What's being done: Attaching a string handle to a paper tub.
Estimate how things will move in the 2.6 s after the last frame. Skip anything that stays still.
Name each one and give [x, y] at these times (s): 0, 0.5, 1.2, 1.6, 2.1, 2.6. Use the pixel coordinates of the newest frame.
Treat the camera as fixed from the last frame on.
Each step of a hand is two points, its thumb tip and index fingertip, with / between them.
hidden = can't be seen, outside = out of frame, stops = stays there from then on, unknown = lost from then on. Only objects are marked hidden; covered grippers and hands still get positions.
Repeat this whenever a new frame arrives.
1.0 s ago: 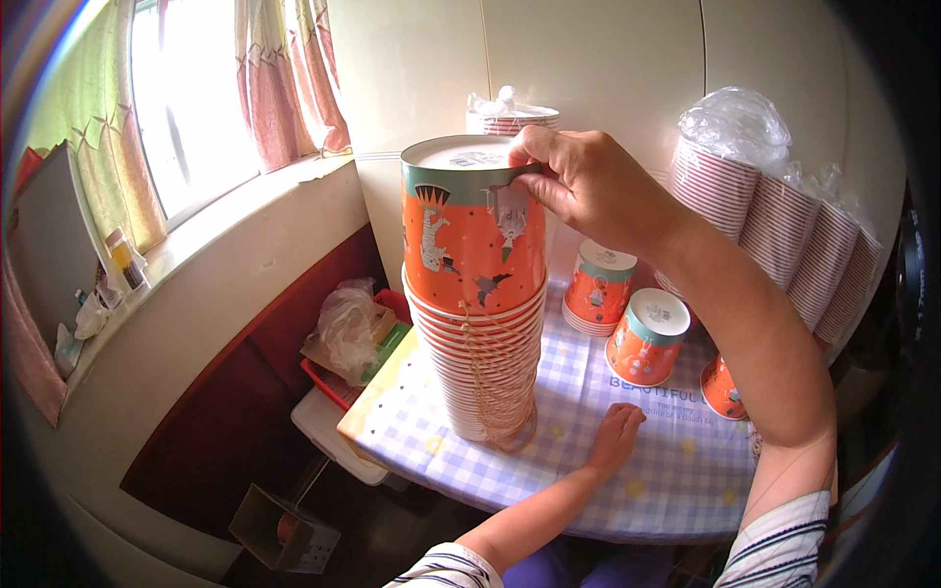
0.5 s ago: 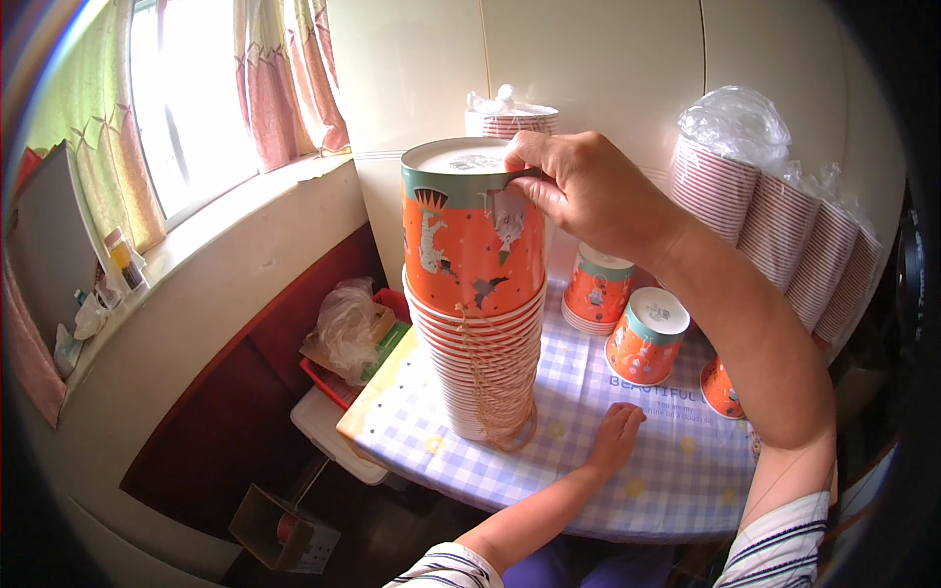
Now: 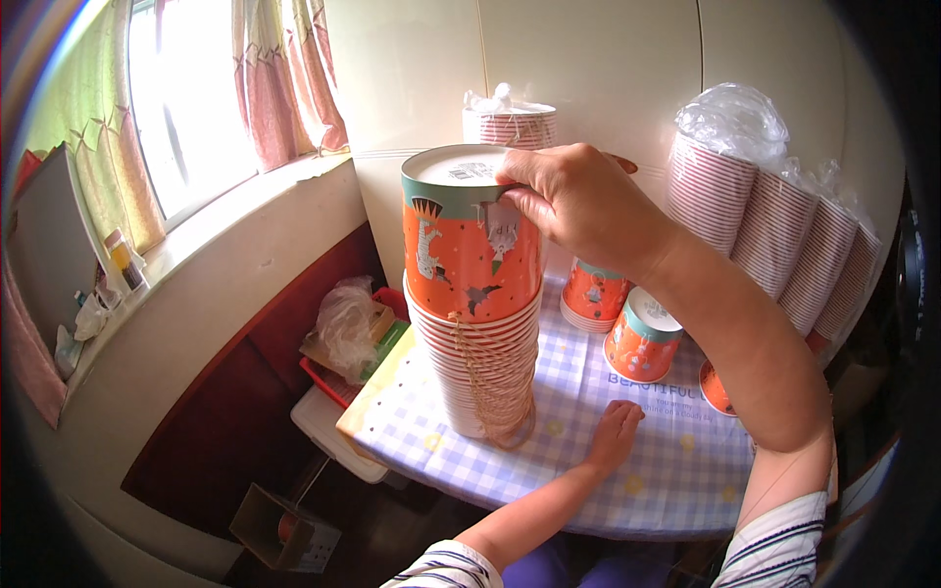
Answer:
orange paper tub with green band: [644, 338] [644, 338] [644, 338] [644, 338] [644, 338] [679, 329]
right hand: [512, 194]/[500, 180] [510, 204]/[492, 195] [518, 232]/[501, 205] [546, 245]/[533, 188] [675, 356]/[687, 330] [699, 363]/[710, 355]

